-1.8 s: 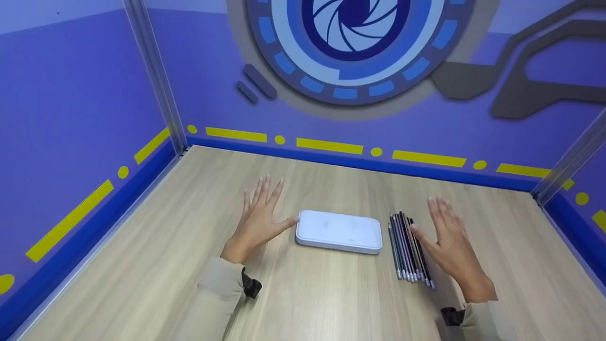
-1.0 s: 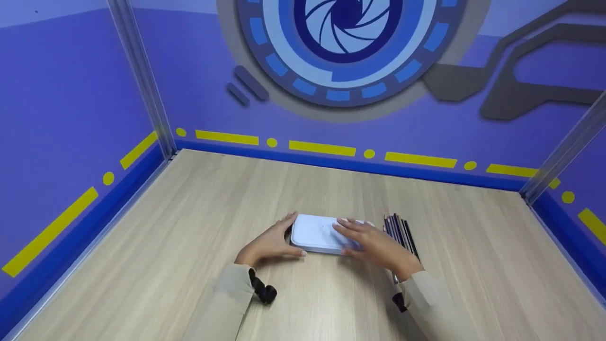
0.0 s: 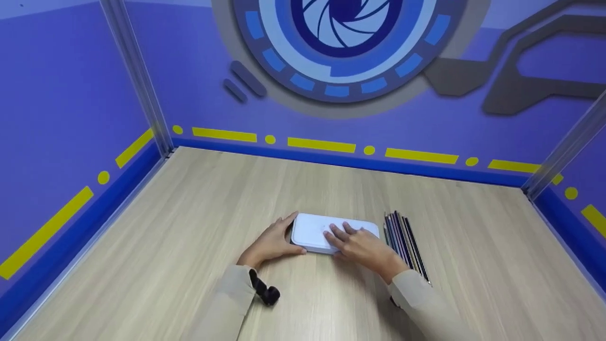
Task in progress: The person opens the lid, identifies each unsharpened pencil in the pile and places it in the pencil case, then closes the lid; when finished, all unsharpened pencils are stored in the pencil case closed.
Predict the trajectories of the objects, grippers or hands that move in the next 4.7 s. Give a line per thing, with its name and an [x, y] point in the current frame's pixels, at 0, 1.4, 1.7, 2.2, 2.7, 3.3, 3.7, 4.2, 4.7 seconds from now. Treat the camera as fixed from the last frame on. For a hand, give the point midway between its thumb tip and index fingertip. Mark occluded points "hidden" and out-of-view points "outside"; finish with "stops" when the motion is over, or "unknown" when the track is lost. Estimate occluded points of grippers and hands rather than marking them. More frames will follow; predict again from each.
right hand: [333, 247] [353, 238] [364, 235] [372, 224] [373, 215] [385, 196] [385, 193] [381, 197] [381, 202]

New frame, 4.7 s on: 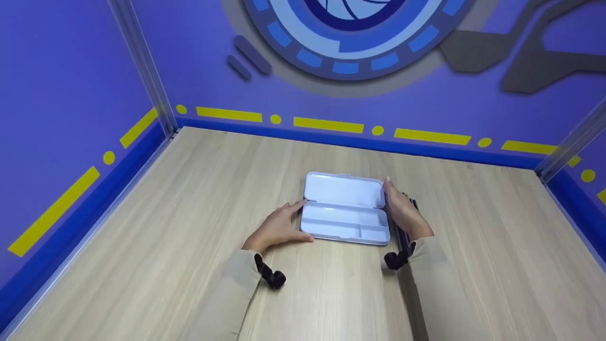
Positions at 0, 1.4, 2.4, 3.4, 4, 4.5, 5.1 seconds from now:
dark striped pencil: hidden hidden [426, 234] [431, 228] [410, 205] [381, 197] [353, 203]
right hand: [390, 184] [399, 206] [430, 236] [431, 234] [416, 214] [390, 206] [363, 210]

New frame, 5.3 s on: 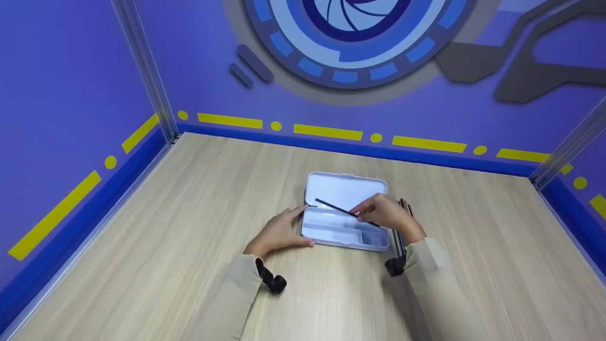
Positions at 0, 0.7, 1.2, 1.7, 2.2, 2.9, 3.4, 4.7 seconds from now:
dark striped pencil: [347, 212] [344, 226] stops
dark striped pencil: hidden hidden hidden hidden [420, 238] [421, 238] [424, 234] [405, 206]
right hand: [357, 220] [358, 229] [371, 222] [397, 221] [416, 228] [424, 239] [424, 237] [411, 213]

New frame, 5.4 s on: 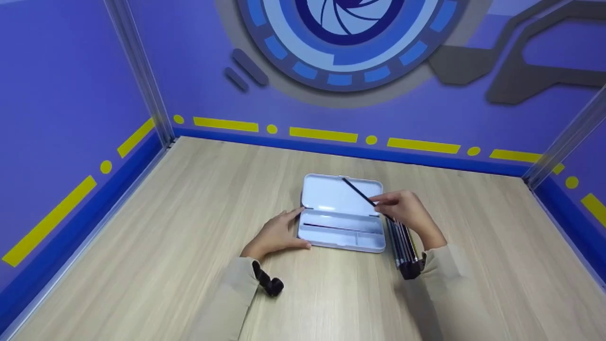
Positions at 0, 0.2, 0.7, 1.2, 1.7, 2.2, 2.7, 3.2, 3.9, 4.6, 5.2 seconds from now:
dark striped pencil: [368, 200] [359, 200] [346, 209] [344, 214] [341, 219] [340, 225] stops
right hand: [376, 209] [366, 209] [353, 216] [352, 222] [349, 224] [349, 227] [348, 226] [354, 225] [381, 223] [404, 226] [413, 231]

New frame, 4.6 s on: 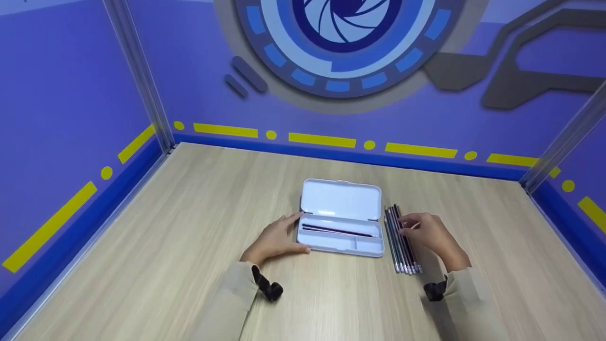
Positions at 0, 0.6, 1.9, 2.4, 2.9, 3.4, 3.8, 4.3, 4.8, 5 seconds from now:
yellow pencil: [411, 241] [411, 241] [415, 241] [415, 240] [413, 232] [406, 208] [393, 202] [366, 200] [345, 212] [344, 215]
right hand: [403, 229] [412, 235] [415, 243] [416, 242] [414, 234] [411, 218] [399, 213] [372, 210] [354, 219] [351, 223]

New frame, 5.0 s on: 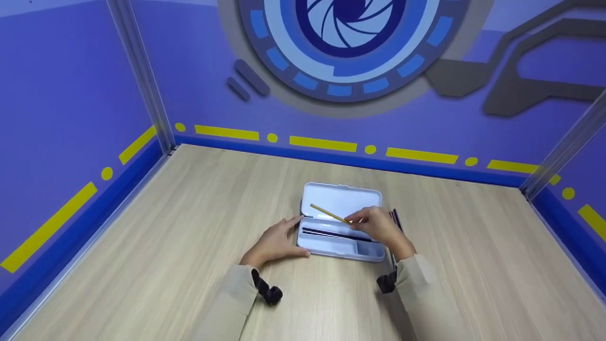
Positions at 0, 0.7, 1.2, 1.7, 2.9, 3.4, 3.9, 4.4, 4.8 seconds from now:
yellow pencil: [344, 220] [339, 229] stops
right hand: [351, 228] [348, 234] [348, 237] [349, 235] [393, 233] [408, 244] [408, 248] [412, 250] [413, 250]

